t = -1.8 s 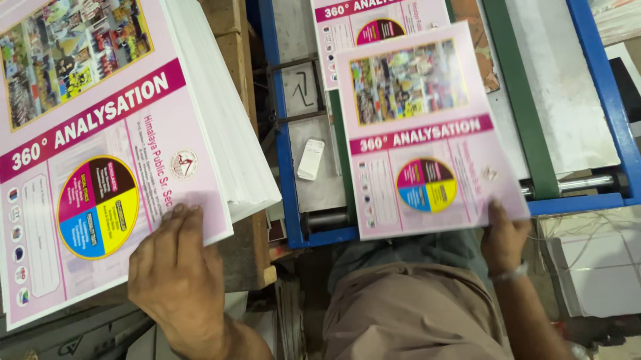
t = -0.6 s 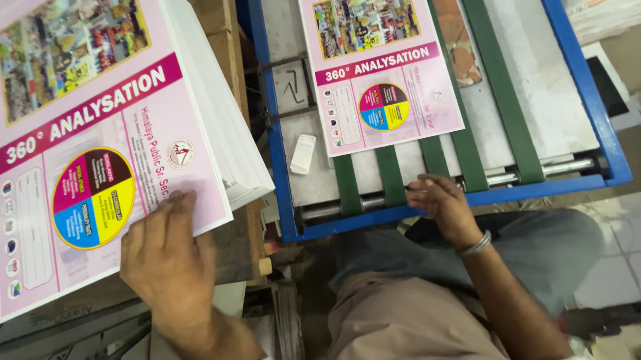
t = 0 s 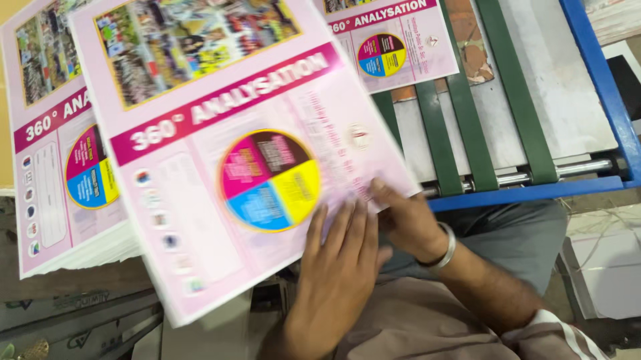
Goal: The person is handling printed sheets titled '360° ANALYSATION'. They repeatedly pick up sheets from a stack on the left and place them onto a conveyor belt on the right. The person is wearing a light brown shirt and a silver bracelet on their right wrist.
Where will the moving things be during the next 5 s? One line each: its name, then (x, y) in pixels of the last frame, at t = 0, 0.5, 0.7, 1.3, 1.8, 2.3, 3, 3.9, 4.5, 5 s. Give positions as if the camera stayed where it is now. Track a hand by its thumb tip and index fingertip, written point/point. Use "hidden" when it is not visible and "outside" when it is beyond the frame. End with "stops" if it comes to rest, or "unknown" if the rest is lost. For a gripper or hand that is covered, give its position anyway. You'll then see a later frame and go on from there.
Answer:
pink printed sheet: (228, 108) (404, 107) (396, 121) (377, 76) (368, 2) (368, 2) (368, 2) hidden hidden hidden
pink printed sheet: (60, 130) (60, 130) (89, 108) (97, 126) (110, 128) (227, 117) (399, 111) (367, 2) stops
pink printed sheet: hidden hidden hidden hidden hidden (84, 166) (121, 133) (229, 118) (408, 111) (401, 113)
pink printed sheet: hidden hidden hidden hidden hidden hidden hidden (72, 143) (109, 121) (123, 124)
left hand: (385, 254)/(370, 211) (195, 209)/(170, 188) (184, 225)/(181, 209) (204, 245)/(189, 223) (206, 262)/(197, 235) (368, 245)/(359, 210) (219, 242)/(216, 216) (365, 239)/(351, 202) (221, 222)/(215, 199) (224, 228)/(217, 207)
right hand: (375, 185)/(365, 170) (483, 175)/(487, 163) (478, 193)/(479, 182) (448, 149)/(441, 148) (427, 130)/(417, 130) (357, 199)/(352, 176) (462, 171)/(464, 165) (369, 204)/(353, 175) (478, 170)/(482, 158) (466, 168)/(469, 163)

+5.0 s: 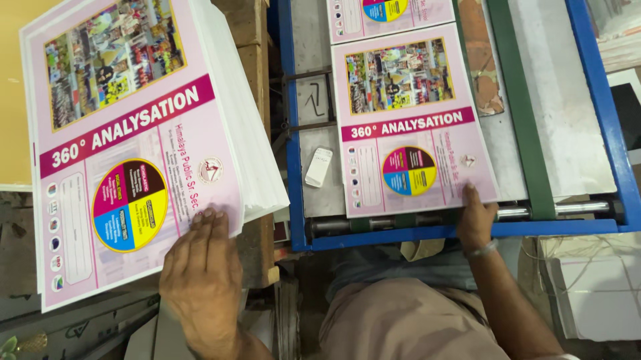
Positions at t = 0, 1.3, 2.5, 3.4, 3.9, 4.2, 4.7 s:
pink printed sheet: (409, 124) (375, 14) hidden hidden hidden hidden hidden
pink printed sheet: (128, 127) (416, 107) (379, 4) (379, 4) (379, 4) (379, 4) hidden
pink printed sheet: hidden (108, 127) (137, 134) (415, 131) (405, 129) (400, 101) (384, 0)
pink printed sheet: hidden hidden (34, 149) (111, 117) (123, 124) (122, 124) (234, 118)
left hand: (225, 235)/(218, 214) (219, 234)/(214, 209) (233, 240)/(216, 215) (213, 226)/(211, 202) (220, 219)/(204, 204) (211, 246)/(201, 207) (376, 254)/(358, 209)
right hand: (470, 183)/(473, 178) (477, 172)/(477, 166) (405, 197)/(389, 184) (483, 199)/(486, 189) (469, 192)/(473, 188) (448, 184)/(440, 181) (372, 210)/(359, 191)

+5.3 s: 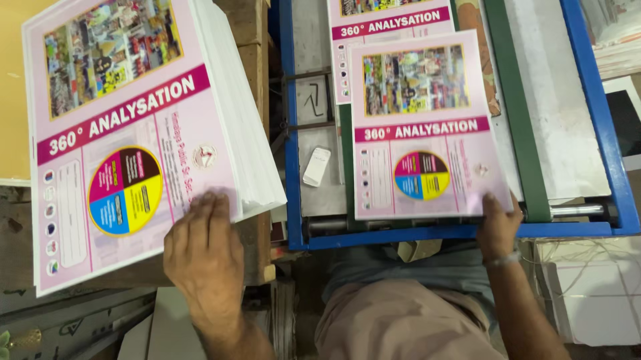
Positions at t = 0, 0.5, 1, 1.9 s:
pink printed sheet: (423, 129) (411, 152) (402, 111) (402, 111)
pink printed sheet: (124, 116) (140, 124) (139, 137) (405, 113)
left hand: (224, 214)/(219, 195) (226, 218)/(218, 200) (203, 241)/(196, 209) (225, 213)/(221, 187)
right hand: (488, 194)/(491, 181) (478, 220)/(481, 212) (435, 206)/(428, 199) (478, 179)/(478, 169)

